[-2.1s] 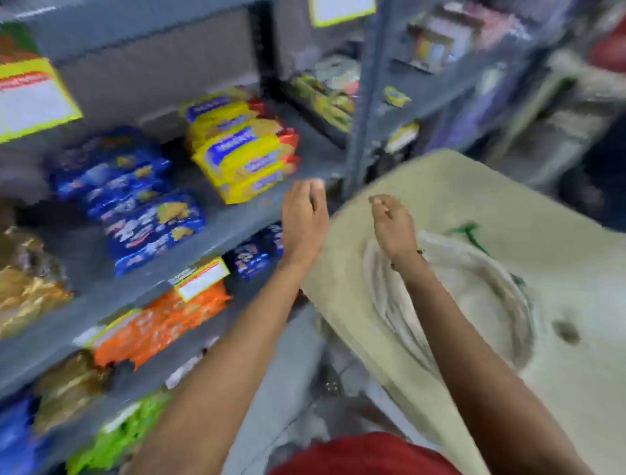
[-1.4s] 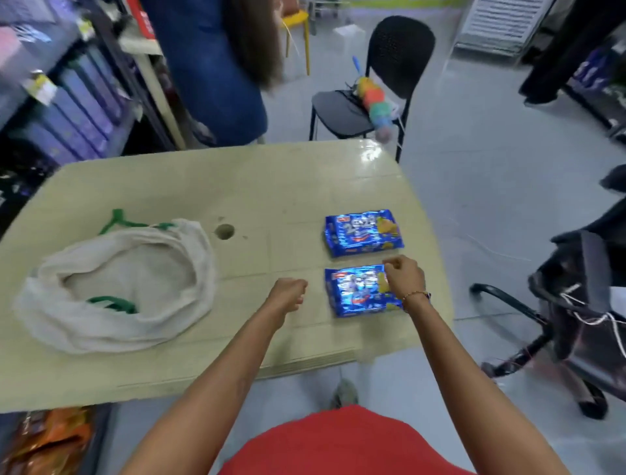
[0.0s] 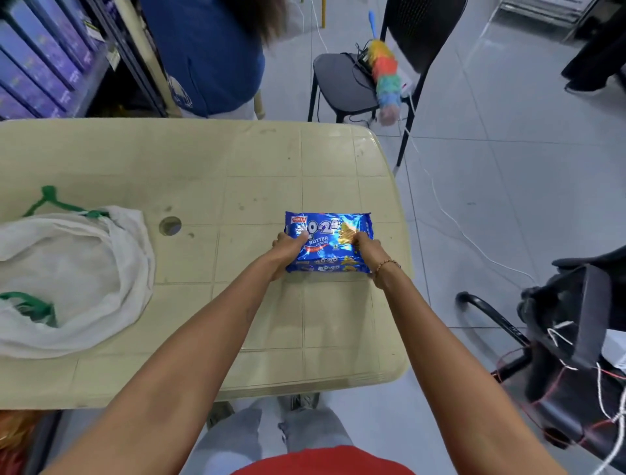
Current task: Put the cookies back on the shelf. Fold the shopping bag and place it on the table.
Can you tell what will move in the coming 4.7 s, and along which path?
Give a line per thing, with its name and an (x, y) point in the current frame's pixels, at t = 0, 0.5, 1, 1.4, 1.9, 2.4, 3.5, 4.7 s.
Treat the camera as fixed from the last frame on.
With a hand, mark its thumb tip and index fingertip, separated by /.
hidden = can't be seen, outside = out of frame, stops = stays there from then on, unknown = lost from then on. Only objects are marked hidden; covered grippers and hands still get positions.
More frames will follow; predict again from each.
blue 20-20 cookie pack: (329, 234) (263, 240) outside outside outside outside hidden hidden
blue 20-20 cookie pack: (329, 263) (268, 276) outside outside outside outside hidden hidden
white cloth bag with green handles: (57, 280) (57, 280) (57, 280) (57, 280) (57, 280) (57, 280) (38, 288) (32, 108)
left hand: (308, 229)/(293, 237) (238, 247)/(247, 245) outside outside outside outside outside outside
right hand: (353, 236)/(352, 243) (295, 249)/(295, 249) outside outside outside outside (26, 302)/(32, 297) (111, 109)/(126, 85)

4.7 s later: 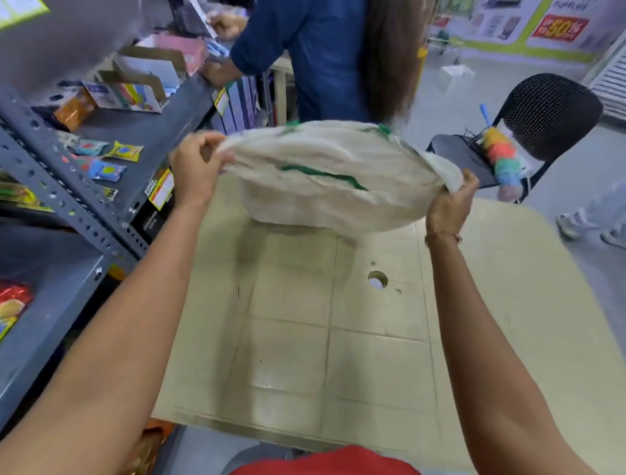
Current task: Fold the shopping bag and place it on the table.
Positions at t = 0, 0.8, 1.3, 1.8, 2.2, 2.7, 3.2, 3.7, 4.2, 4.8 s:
white cloth bag with green handles: (335, 178) (314, 247) (324, 272) (323, 297) (331, 218) (326, 248) (330, 296) (346, 299) (359, 304) (355, 306)
left hand: (229, 151)/(224, 141) (206, 296)/(204, 292) (200, 330)/(210, 321) (204, 352)/(204, 362) (217, 143)/(221, 147) (200, 285)/(201, 295) (214, 344)/(188, 349) (210, 350)/(197, 353) (267, 344)/(266, 329) (432, 391)/(429, 374)
right hand: (445, 193)/(454, 175) (380, 295)/(377, 283) (412, 352)/(404, 343) (402, 356)/(399, 354) (437, 185)/(431, 172) (403, 301)/(402, 305) (316, 266)/(314, 271) (238, 234)/(244, 220) (283, 216)/(298, 211) (418, 252)/(413, 232)

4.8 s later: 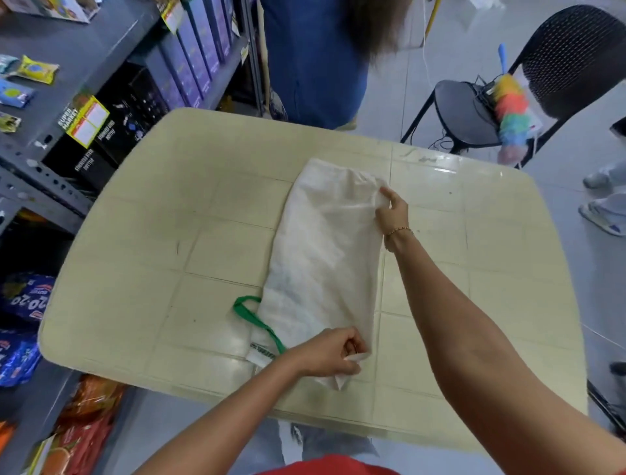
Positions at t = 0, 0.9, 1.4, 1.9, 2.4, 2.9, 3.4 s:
white cloth bag with green handles: (325, 266) (315, 306) (316, 274) (316, 268) (332, 319) (339, 300) (314, 298)
left hand: (363, 366)/(366, 348) (264, 385)/(259, 388) (257, 273)/(273, 295) (279, 321)/(298, 307) (318, 295)/(308, 292) (330, 301)/(333, 268) (295, 289)/(288, 259)
right hand: (380, 216)/(379, 192) (329, 386)/(323, 384) (365, 297)/(345, 302) (327, 326)/(313, 311) (343, 307)/(350, 315) (341, 310)/(351, 283) (343, 303)/(362, 283)

